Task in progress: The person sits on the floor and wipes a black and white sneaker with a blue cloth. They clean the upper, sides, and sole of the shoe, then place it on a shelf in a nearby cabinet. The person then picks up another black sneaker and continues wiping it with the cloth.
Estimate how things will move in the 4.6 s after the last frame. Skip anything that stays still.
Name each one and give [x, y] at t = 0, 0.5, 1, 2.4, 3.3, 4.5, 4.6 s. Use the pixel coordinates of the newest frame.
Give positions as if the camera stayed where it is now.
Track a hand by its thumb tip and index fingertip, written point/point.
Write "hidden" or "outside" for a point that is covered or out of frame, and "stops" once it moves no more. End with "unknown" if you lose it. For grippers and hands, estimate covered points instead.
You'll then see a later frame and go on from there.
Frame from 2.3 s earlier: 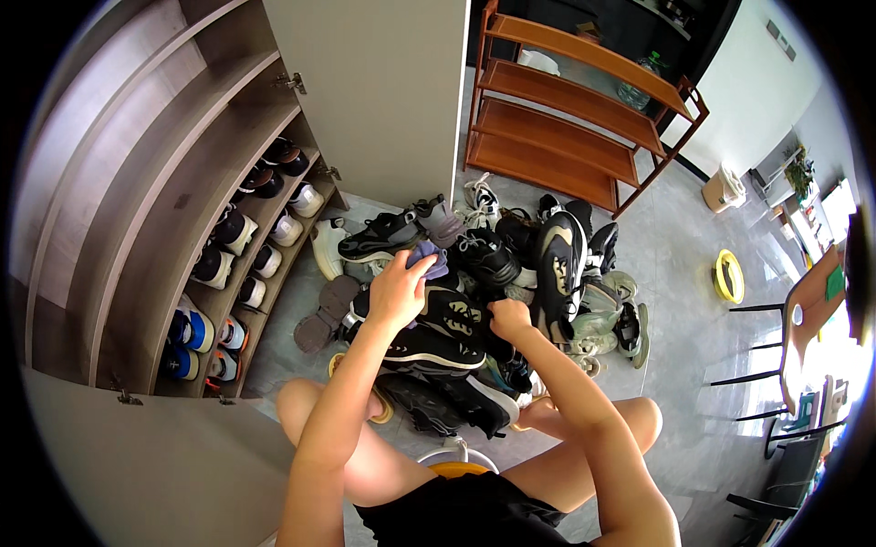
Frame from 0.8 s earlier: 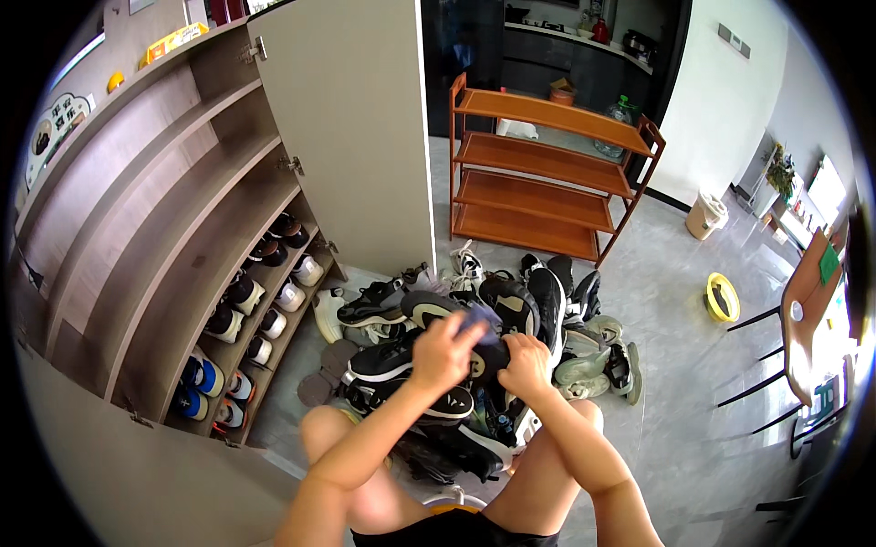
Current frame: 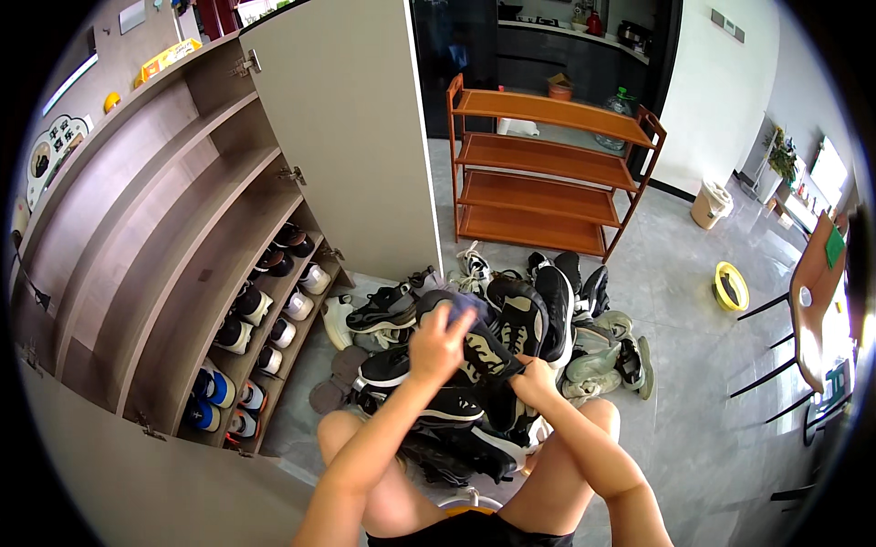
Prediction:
blue cloth: [463, 309] [445, 299] [434, 299] [413, 292] [470, 336] [459, 328] [499, 361]
black and cream sneaker: [483, 353] [486, 355] [489, 346] [487, 355] [488, 353] [477, 369] [462, 364]
left hand: [454, 332]/[470, 309] [443, 325]/[454, 301] [431, 323]/[445, 300] [416, 315]/[421, 292] [457, 356]/[472, 335] [462, 363]/[478, 340] [486, 385]/[509, 363]
right hand: [509, 373]/[507, 360] [512, 367]/[508, 359] [520, 365]/[515, 362] [520, 367]/[514, 374] [513, 374]/[515, 372] [506, 393]/[509, 366] [507, 398]/[508, 372]

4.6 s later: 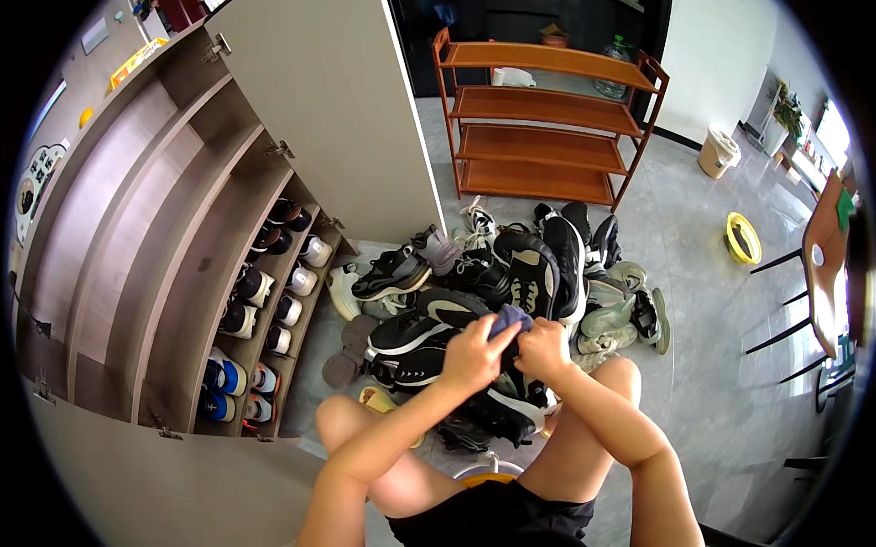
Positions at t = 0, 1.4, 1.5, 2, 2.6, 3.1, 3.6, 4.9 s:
blue cloth: [511, 321] [479, 286] [423, 257] [460, 277] [456, 272] [525, 355] [443, 273] [431, 261]
black and cream sneaker: [472, 325] [496, 318] [494, 317] [506, 307] [516, 306] [506, 297] [494, 318] [491, 319]
left hand: [499, 347]/[520, 323] [469, 312]/[488, 295] [426, 279]/[433, 256] [454, 304]/[467, 278] [455, 298]/[465, 272] [508, 377]/[537, 365] [439, 296]/[451, 273] [430, 282]/[434, 259]
right hand: [522, 359]/[521, 332] [529, 335]/[522, 314] [526, 334]/[520, 319] [537, 327]/[530, 324] [545, 317]/[534, 317] [535, 314]/[526, 316] [515, 330]/[507, 322] [527, 344]/[518, 313]

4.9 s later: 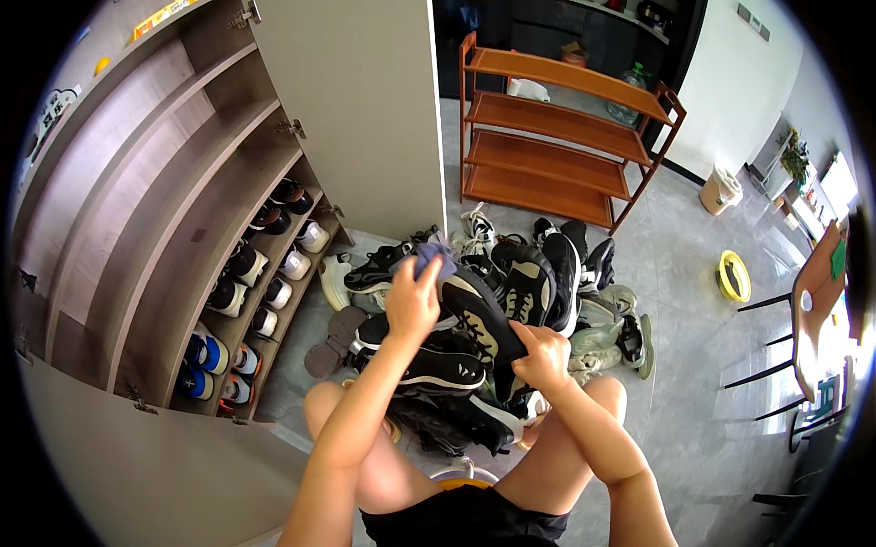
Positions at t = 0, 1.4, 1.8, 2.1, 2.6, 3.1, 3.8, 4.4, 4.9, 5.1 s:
blue cloth: [434, 261] [519, 341] [476, 292] [519, 332] [516, 328] [460, 273] [483, 320] [455, 323] [464, 299] [491, 335]
black and cream sneaker: [486, 325] [509, 297] [506, 303] [513, 299] [515, 298] [503, 305] [503, 288] [513, 285] [485, 322] [491, 299]
left hand: [430, 282]/[438, 260] [504, 364]/[530, 343] [466, 318]/[484, 297] [495, 359]/[524, 338] [502, 355]/[526, 332] [458, 295]/[464, 272] [493, 325]/[483, 300] [455, 291]/[456, 286] [457, 293]/[455, 274] [489, 331]/[493, 312]
right hand: [519, 354]/[514, 323] [539, 327]/[531, 320] [535, 327]/[528, 322] [547, 324]/[541, 321] [541, 320]/[533, 318] [530, 322]/[523, 317] [520, 326]/[533, 298] [539, 311]/[516, 309] [504, 335]/[505, 319] [514, 327]/[515, 313]

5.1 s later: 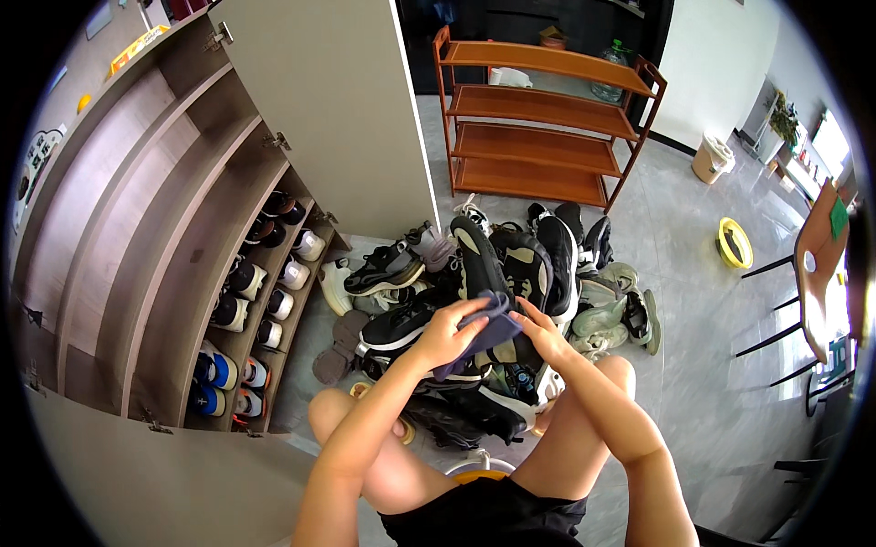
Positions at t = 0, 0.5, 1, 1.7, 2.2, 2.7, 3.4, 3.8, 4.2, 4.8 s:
blue cloth: [489, 324] [466, 287] [491, 306] [500, 319] [459, 278] [443, 261] [505, 303] [510, 316] [466, 270] [453, 289]
black and cream sneaker: [486, 289] [486, 307] [498, 308] [488, 300] [475, 321] [476, 325] [491, 280] [489, 269] [493, 277] [489, 279]
left hand: [486, 321]/[489, 301] [473, 306]/[455, 290] [477, 333]/[496, 310] [485, 343]/[506, 325] [453, 306]/[465, 285] [443, 283]/[448, 262] [494, 334]/[506, 309] [499, 345]/[514, 319] [465, 298]/[474, 272] [461, 289]/[449, 252]
right hand: [511, 314]/[512, 300] [507, 315]/[507, 305] [517, 306]/[514, 302] [508, 313]/[504, 303] [494, 339]/[502, 317] [492, 336]/[496, 314] [512, 299]/[505, 296] [515, 283]/[505, 287] [508, 280]/[484, 287] [512, 279]/[478, 285]

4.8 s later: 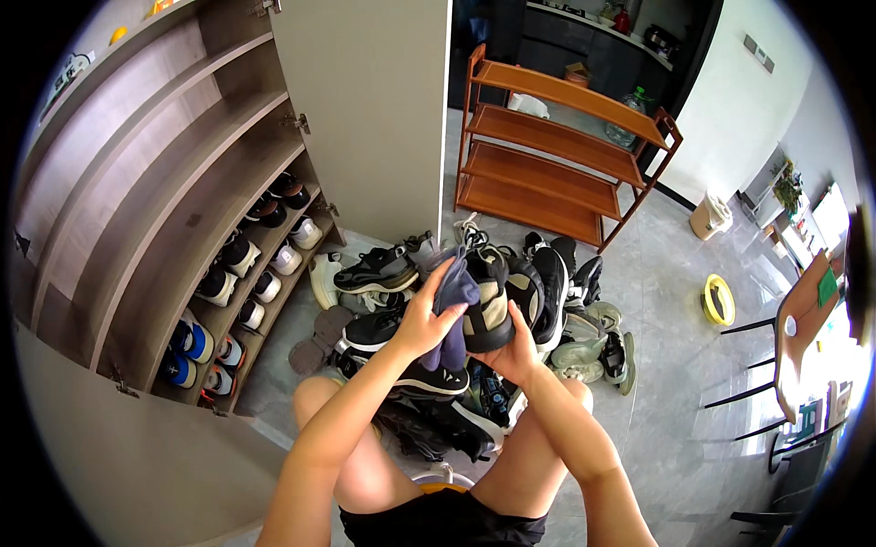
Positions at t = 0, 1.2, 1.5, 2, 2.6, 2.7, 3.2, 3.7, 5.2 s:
blue cloth: [453, 301] [409, 260] [477, 319] [397, 255] [410, 259] [427, 273] [417, 253] [437, 260] [443, 275]
black and cream sneaker: [486, 297] [456, 332] [470, 311] [455, 342] [462, 335] [459, 342] [468, 329] [479, 330] [485, 322]
left hand: [461, 302]/[456, 265] [424, 281]/[421, 265] [470, 342]/[480, 319] [402, 278]/[404, 257] [415, 287]/[421, 269] [427, 298]/[433, 281] [422, 282]/[429, 260] [431, 285]/[444, 265] [435, 300]/[446, 284]
right hand: [508, 301]/[474, 301] [488, 356]/[476, 338] [499, 345]/[493, 326] [497, 370]/[485, 338] [500, 371]/[493, 344] [500, 374]/[491, 346] [512, 366]/[505, 340] [520, 359]/[514, 336] [527, 348]/[517, 332]

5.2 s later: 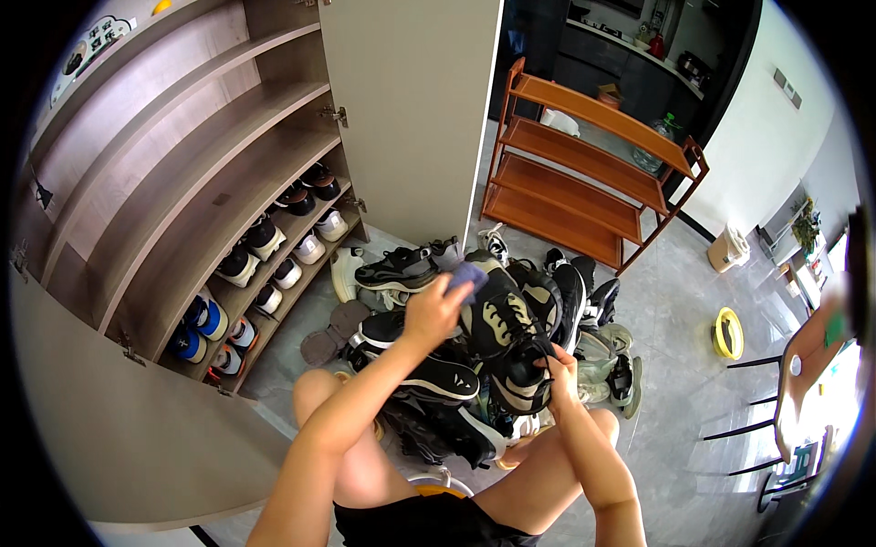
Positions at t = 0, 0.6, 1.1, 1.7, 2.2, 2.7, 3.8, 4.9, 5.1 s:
blue cloth: [467, 280] [446, 266] [475, 290] [493, 312] [519, 352] [505, 331] [462, 284] [478, 300] [458, 288]
black and cream sneaker: [502, 331] [497, 333] [502, 337] [490, 342] [481, 332] [484, 346] [498, 335] stops
left hand: [456, 304]/[470, 290] [444, 290]/[454, 274] [466, 320]/[482, 304] [474, 332]/[490, 320] [494, 362]/[516, 351] [483, 345]/[502, 332] [456, 311]/[471, 291] [466, 328]/[481, 309] [454, 316]/[467, 297]
right hand: [540, 361]/[532, 344] [536, 364]/[526, 345] [535, 372]/[527, 351] [521, 376]/[518, 354] [518, 383]/[516, 365] [515, 383]/[511, 361] [533, 362]/[527, 345] stops

